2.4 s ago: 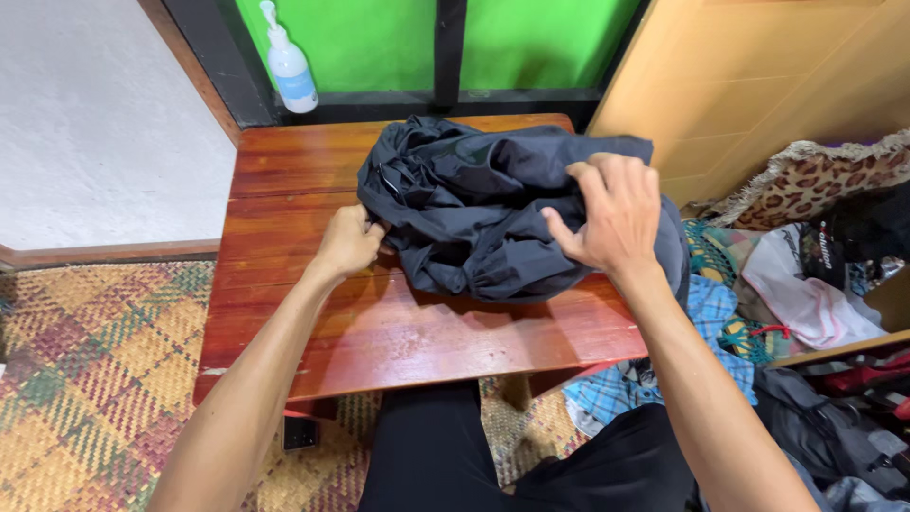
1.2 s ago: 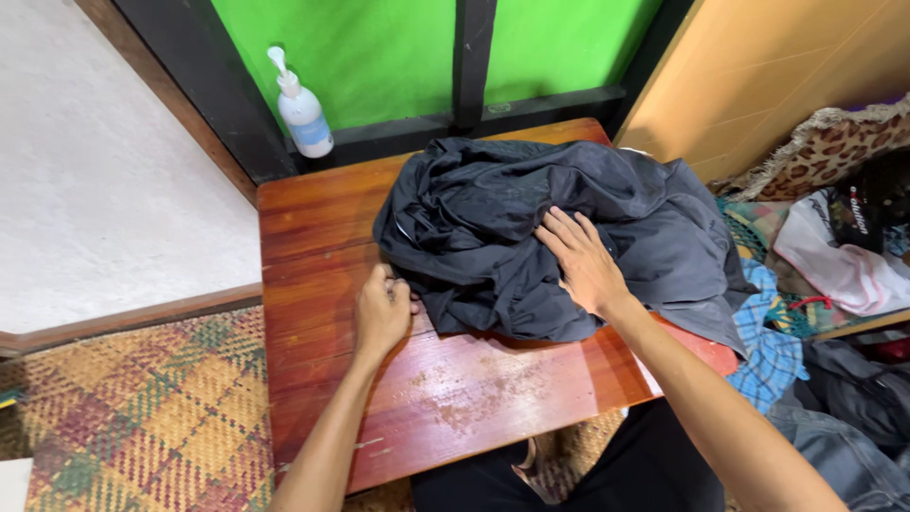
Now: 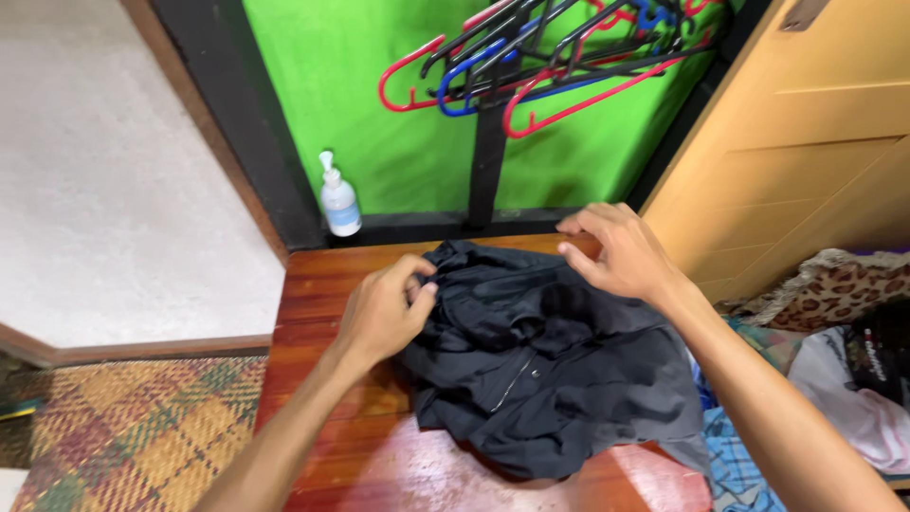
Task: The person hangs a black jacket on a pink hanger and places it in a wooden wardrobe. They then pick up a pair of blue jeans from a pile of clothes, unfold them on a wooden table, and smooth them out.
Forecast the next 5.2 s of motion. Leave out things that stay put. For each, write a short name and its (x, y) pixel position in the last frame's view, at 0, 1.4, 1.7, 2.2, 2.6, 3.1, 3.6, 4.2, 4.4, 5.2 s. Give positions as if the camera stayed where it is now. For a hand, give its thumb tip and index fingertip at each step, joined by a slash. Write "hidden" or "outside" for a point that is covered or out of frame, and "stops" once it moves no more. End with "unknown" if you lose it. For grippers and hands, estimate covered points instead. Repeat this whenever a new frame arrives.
black jacket: (547, 356) (547, 356) (547, 356) (547, 356) (547, 356) (547, 356) (547, 356) (533, 355) (530, 355) (532, 375)
pink plastic hanger: (462, 60) (474, 16) (427, 63) (334, 204) (315, 342) (309, 375) (324, 384) (313, 385) stops
left hand: (430, 288)/(427, 273) (417, 35)/(420, 42) (355, 98)/(361, 103) (276, 258)/(284, 267) (281, 375)/(288, 384) (314, 411)/(310, 412) (325, 397)/(304, 373) (476, 412)/(474, 395) (463, 360)/(458, 356) (419, 371)/(409, 367)
right hand: (563, 249)/(568, 232) (514, 85)/(522, 31) (496, 103)/(500, 43) (414, 231)/(395, 189) (361, 356)/(342, 336) (368, 390)/(352, 370) (375, 400)/(357, 374) (529, 385)/(526, 373) (527, 404)/(509, 357) (520, 360)/(538, 367)

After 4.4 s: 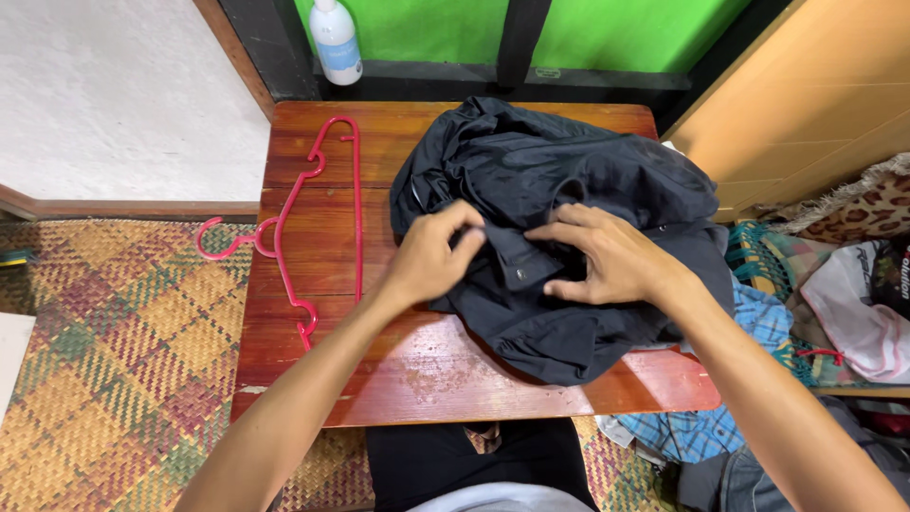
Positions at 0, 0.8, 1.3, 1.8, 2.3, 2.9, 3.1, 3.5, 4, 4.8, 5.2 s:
black jacket: (562, 235) (563, 256) (556, 256) (553, 259) (561, 264) (559, 253) (551, 267) (549, 286) (550, 293) (553, 262) (549, 235)
left hand: (482, 235)/(476, 231) (432, 243)/(420, 238) (399, 281)/(389, 264) (411, 144)/(405, 142) (397, 118)/(390, 115) (350, 180)/(344, 172) (364, 225)/(371, 201) (401, 269)/(436, 258) (383, 285)/(417, 265) (417, 135)/(401, 124) (377, 107)/(354, 78)
right hand: (551, 287)/(535, 236) (549, 239)/(568, 249) (513, 268)/(515, 254) (497, 160)/(502, 144) (480, 248)/(470, 181) (489, 295)/(489, 240) (483, 298)/(493, 242) (485, 171)/(491, 167) (506, 208)/(493, 187) (493, 186)/(519, 174) (523, 246)/(536, 193)

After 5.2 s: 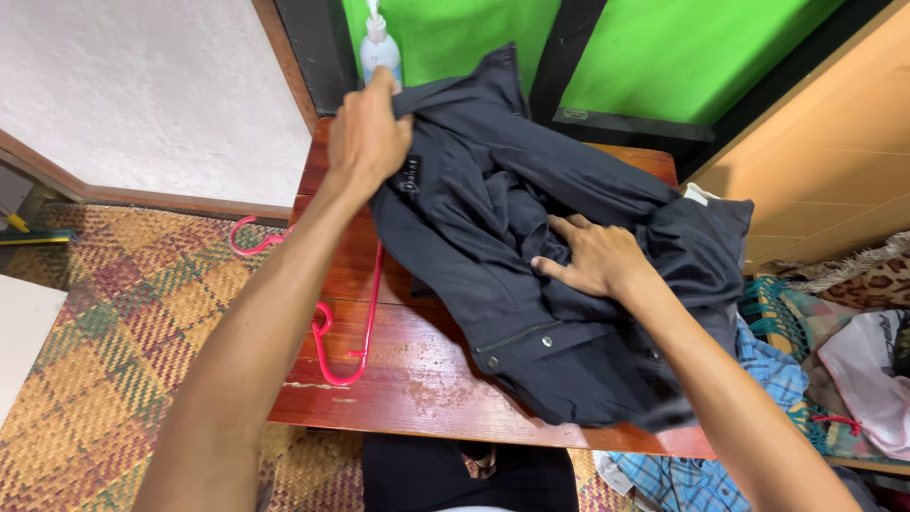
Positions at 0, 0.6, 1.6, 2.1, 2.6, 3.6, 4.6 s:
black jacket: (562, 256) (575, 264) (573, 268) (572, 250) (549, 286) (548, 307) (532, 297)
left hand: (406, 120)/(387, 92) (441, 185)/(433, 156) (436, 137)/(448, 160) (378, 115)/(404, 116) (390, 283)/(411, 281) (631, 296)/(675, 221) (642, 191)/(627, 141)
right hand: (535, 265)/(552, 215) (547, 258)/(573, 217) (576, 279)/(589, 230) (570, 340)/(579, 316) (606, 419)/(607, 391) (661, 317)/(662, 277) (651, 305)/(668, 251)

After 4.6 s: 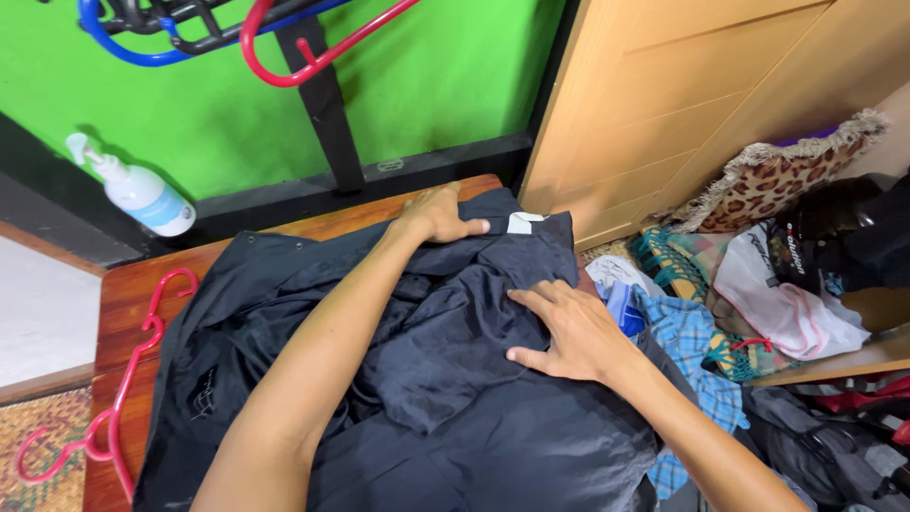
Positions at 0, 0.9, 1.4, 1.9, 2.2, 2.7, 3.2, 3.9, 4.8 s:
black jacket: (412, 377) (433, 340) (432, 339) (418, 372) (404, 371) (378, 362) (376, 364) (376, 364) (418, 338)
pink plastic hanger: (131, 412) (131, 412) (131, 412) (131, 412) (131, 412) (131, 412) (149, 411) (47, 424) (192, 461)
left hand: (483, 227)/(455, 181) (436, 133)/(440, 130) (436, 194)/(434, 151) (280, 301)/(265, 287) (216, 357)/(185, 338) (120, 382)/(126, 385) (149, 415)/(129, 443) outside (134, 429)/(152, 420)
right hand: (513, 355)/(513, 291) (534, 261)/(558, 239) (546, 248)/(555, 238) (383, 341)/(372, 298) (307, 409)/(273, 337) (316, 444)/(286, 376) (320, 443)/(288, 382) (298, 420)/(307, 375) (302, 240)/(303, 221)

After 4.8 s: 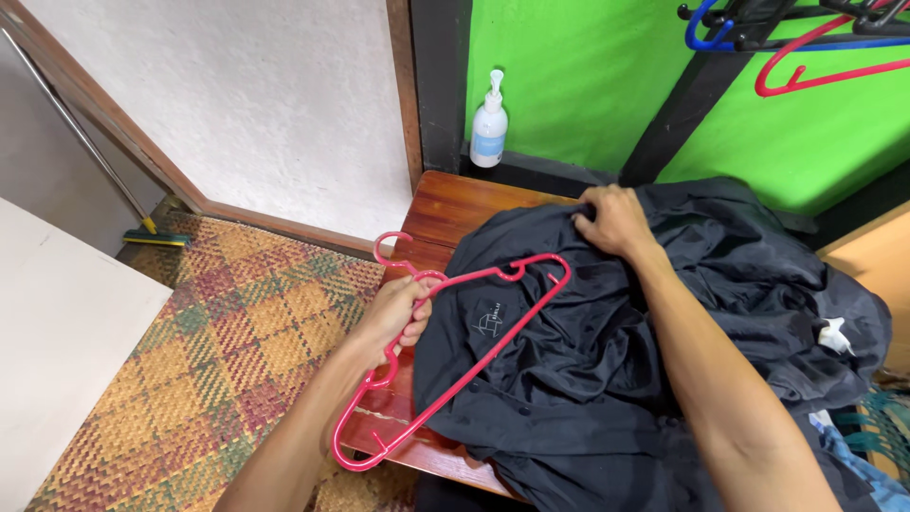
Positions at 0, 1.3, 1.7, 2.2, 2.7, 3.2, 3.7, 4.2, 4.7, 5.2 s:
black jacket: (633, 348) (639, 383) (626, 367) (631, 372) (639, 380) (640, 382) (598, 377) (591, 371) (581, 372) (578, 378)
pink plastic hanger: (448, 334) (489, 324) (472, 330) (481, 313) (499, 297) (453, 248) (401, 291) (383, 311) stops
left hand: (425, 288)/(435, 289) (477, 272)/(475, 265) (467, 266)/(469, 267) (462, 257)/(467, 269) (473, 250)/(477, 263) (473, 259)/(474, 266) (394, 287)/(400, 294) (458, 297)/(438, 280) (475, 273)/(469, 272) (448, 282)/(444, 275)
right hand: (575, 218)/(583, 203) (566, 307)/(609, 256) (548, 333)/(529, 312) (536, 402)/(542, 373) (521, 475)/(511, 465) (553, 256)/(557, 244) (502, 335)/(509, 325) (497, 341)/(501, 324) (532, 259)/(511, 250) (557, 305)/(549, 294)

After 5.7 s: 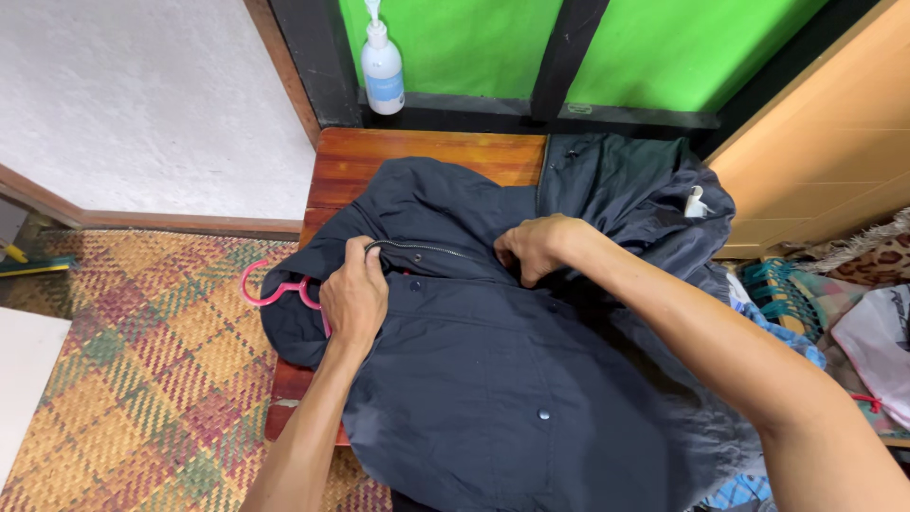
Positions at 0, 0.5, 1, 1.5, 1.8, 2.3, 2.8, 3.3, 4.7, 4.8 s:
black jacket: (519, 320) (515, 319) (526, 318) (532, 315) (535, 307) (537, 317) (516, 298) (544, 301) (510, 296) (512, 297)
left hand: (375, 248)/(369, 243) (381, 248)/(374, 244) (381, 245)/(375, 241) (388, 246)/(380, 246) (440, 249)/(406, 219) (599, 258)/(612, 225) (585, 282)/(616, 243) (589, 281)/(619, 244) (576, 282)/(618, 233) (577, 273)/(621, 231)
right hand: (534, 283)/(511, 264) (556, 242)/(548, 238) (586, 206)/(603, 198) (630, 213)/(648, 197) (625, 251)/(640, 235) (602, 198)/(624, 183) (611, 161)/(616, 143) (751, 175)/(766, 189) (750, 187)/(741, 197) (781, 182)/(760, 187)

